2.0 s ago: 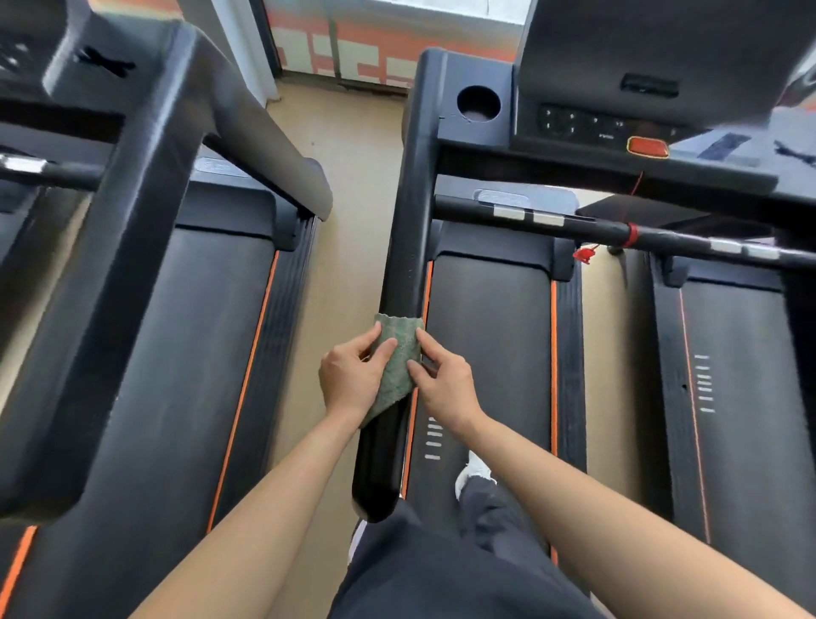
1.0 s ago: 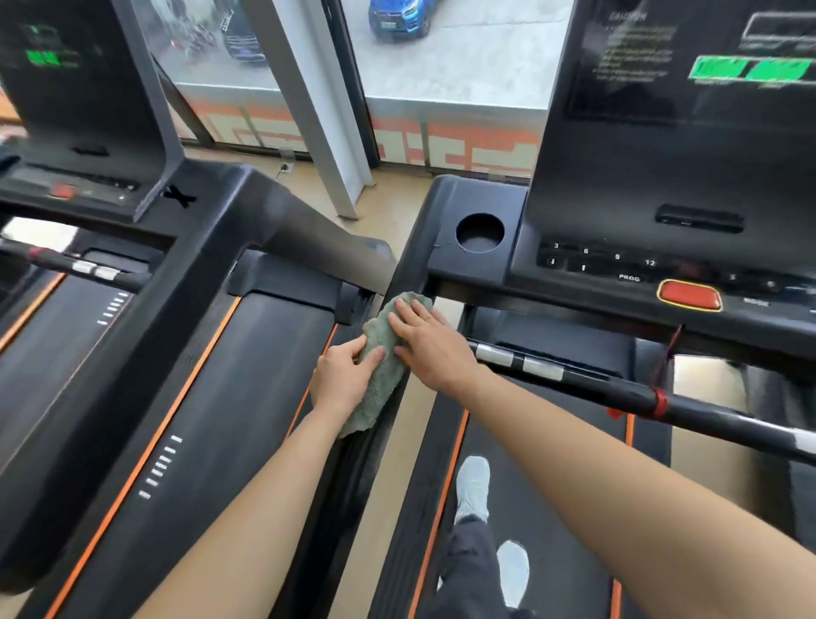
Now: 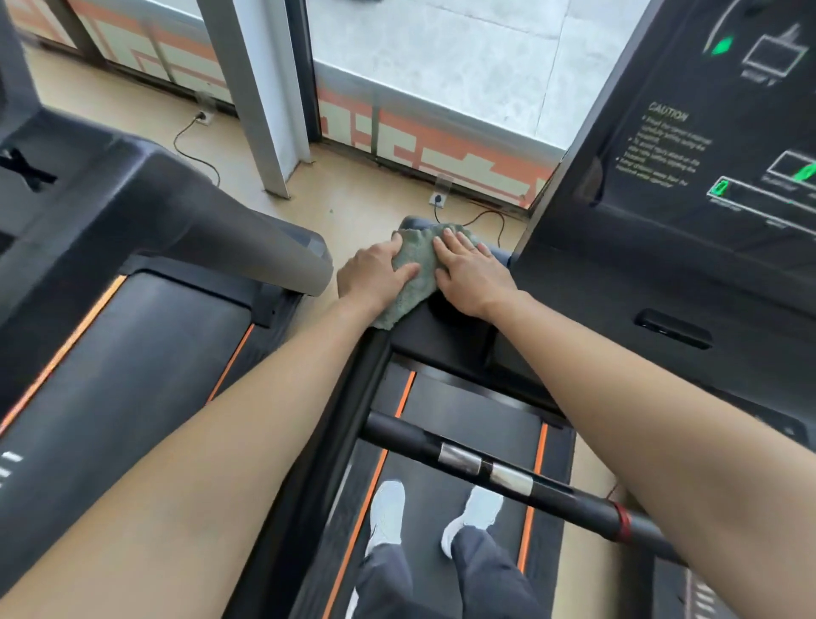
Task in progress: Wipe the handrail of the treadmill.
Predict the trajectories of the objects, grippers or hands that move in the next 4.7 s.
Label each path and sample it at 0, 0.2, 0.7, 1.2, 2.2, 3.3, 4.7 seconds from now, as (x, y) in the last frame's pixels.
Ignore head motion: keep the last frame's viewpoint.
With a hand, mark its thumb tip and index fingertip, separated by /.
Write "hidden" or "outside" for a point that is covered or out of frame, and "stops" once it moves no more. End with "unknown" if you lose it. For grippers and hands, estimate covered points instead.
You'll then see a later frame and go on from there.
green cleaning cloth: (420, 265) (435, 259) (453, 292) (447, 343) (428, 242) (419, 244) (429, 318)
left hand: (418, 260)/(398, 230) (428, 256)/(417, 220) (439, 303)/(443, 267) (421, 357)/(429, 312) (379, 350)/(362, 308) stops
right hand: (438, 265)/(438, 231) (459, 258)/(461, 228) (478, 305)/(477, 271) (452, 377)/(464, 329) (428, 253)/(430, 218) (391, 267)/(382, 238) (409, 365)/(398, 325)

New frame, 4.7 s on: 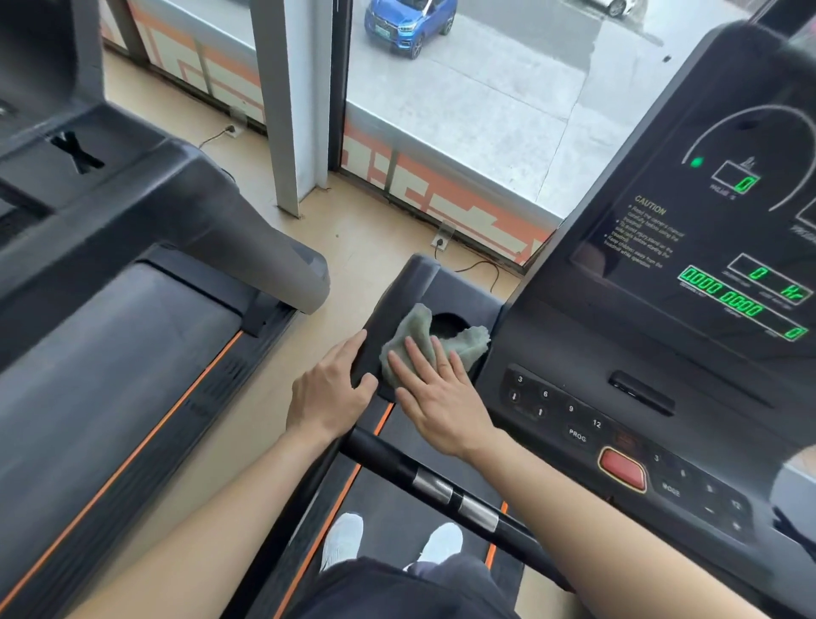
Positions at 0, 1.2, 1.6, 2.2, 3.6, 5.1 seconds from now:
green cleaning cloth: (423, 347) (426, 346) (424, 340) (446, 343) (475, 291) (387, 333)
right hand: (398, 387)/(393, 349) (417, 400)/(412, 359) (385, 360)/(414, 321) (434, 369)/(433, 337) (450, 317)/(461, 286) (384, 366)/(366, 324)

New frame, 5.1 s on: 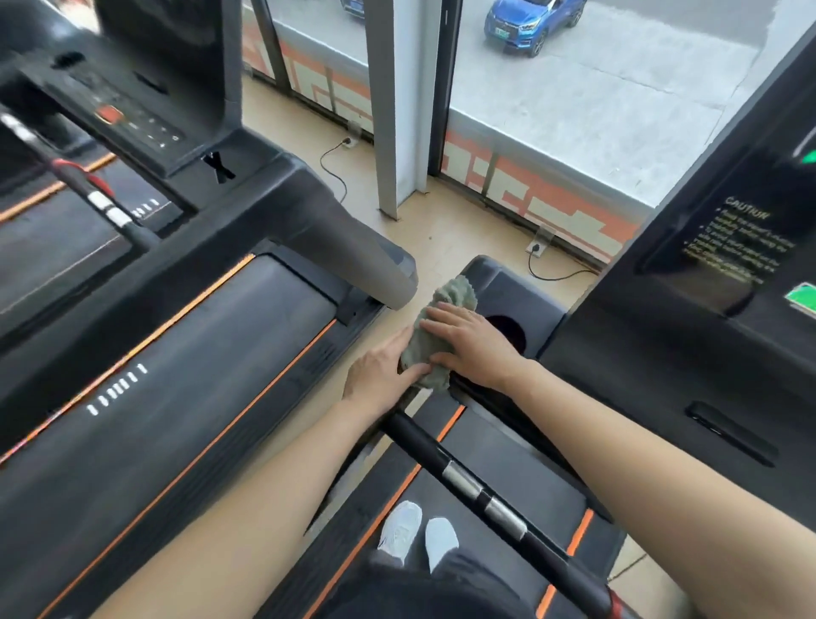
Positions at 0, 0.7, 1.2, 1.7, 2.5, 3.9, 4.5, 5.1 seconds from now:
green cleaning cloth: (436, 328) (372, 405) (308, 480) outside outside outside (301, 494) (385, 392)
left hand: (428, 362)/(413, 318) (376, 439)/(344, 408) (319, 517)/(277, 487) outside outside outside (288, 518)/(274, 486) (376, 406)/(369, 376)
right hand: (430, 359)/(418, 318) (387, 428)/(363, 376) (337, 503)/(308, 450) outside/(196, 577) outside outside/(182, 602) (315, 482)/(309, 457) (391, 375)/(399, 356)

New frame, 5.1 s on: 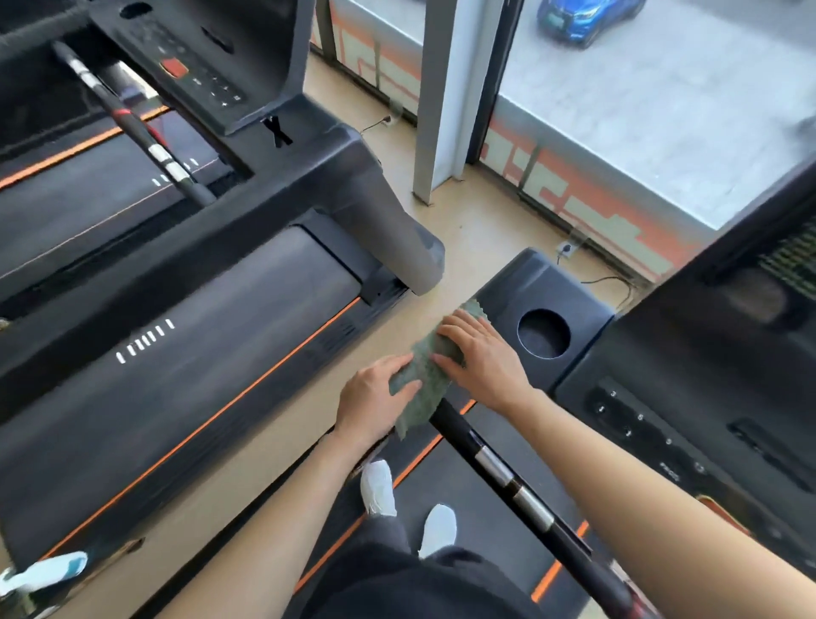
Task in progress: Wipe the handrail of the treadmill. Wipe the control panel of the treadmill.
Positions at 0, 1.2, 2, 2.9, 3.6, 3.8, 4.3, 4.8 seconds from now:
green cleaning cloth: (427, 371) (434, 353) (369, 413) (268, 514) outside outside outside (180, 590)
left hand: (418, 383)/(412, 354) (431, 349)/(437, 338) (359, 405)/(372, 392) (250, 519)/(269, 488) outside/(138, 605) outside outside outside/(171, 581)
right hand: (436, 355)/(443, 338) (430, 324)/(444, 323) (366, 388)/(374, 389) (263, 488)/(272, 482) (123, 618)/(151, 597) outside/(136, 613) outside/(109, 618) (200, 606)/(202, 546)

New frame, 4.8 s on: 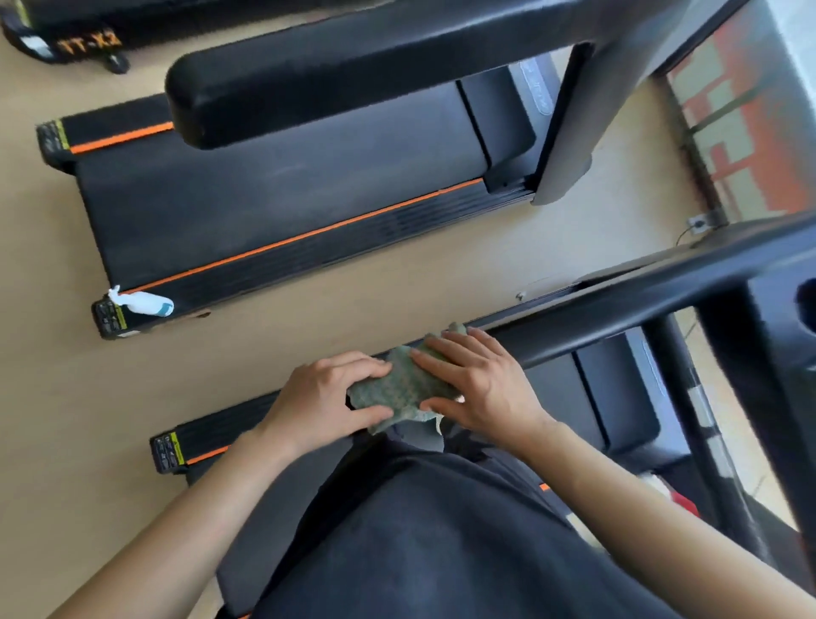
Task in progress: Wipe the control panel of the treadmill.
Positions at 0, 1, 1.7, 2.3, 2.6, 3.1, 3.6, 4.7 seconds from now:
green cleaning cloth: (403, 382) (593, 339) (621, 329) (532, 358) (470, 382) (391, 409) (345, 450) (328, 429)
left hand: (392, 412)/(390, 370) (576, 347)/(607, 319) (603, 346)/(647, 320) (504, 385)/(549, 358) (440, 409)/(479, 381) (364, 437)/(399, 408) (325, 443)/(335, 430) (358, 415)/(367, 378)
right hand: (419, 402)/(419, 353) (577, 366)/(607, 339) (604, 343)/(634, 327) (522, 371)/(556, 354) (456, 396)/(494, 377) (385, 424)/(417, 402) (350, 453)/(345, 480) (383, 427)/(336, 411)

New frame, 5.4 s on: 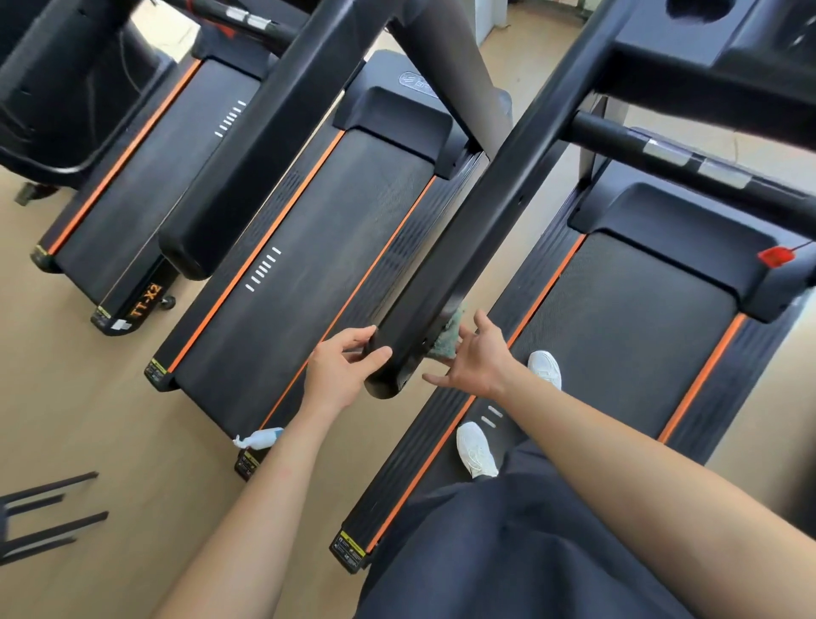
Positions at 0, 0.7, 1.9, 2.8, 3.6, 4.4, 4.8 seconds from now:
green cleaning cloth: (446, 337) (445, 340) (515, 235) (551, 183) (558, 173) (592, 168) (631, 162)
left hand: (386, 350)/(375, 328) (391, 348)/(377, 330) (494, 212)/(459, 194) (493, 215)/(458, 195) (493, 215)/(457, 195) (550, 165)/(539, 142) (607, 164)/(631, 144)
right hand: (476, 313)/(433, 320) (480, 307)/(435, 324) (536, 209)/(498, 221) (564, 171)/(534, 174) (571, 155)/(564, 148) (588, 191)/(603, 181) (632, 184)/(659, 167)

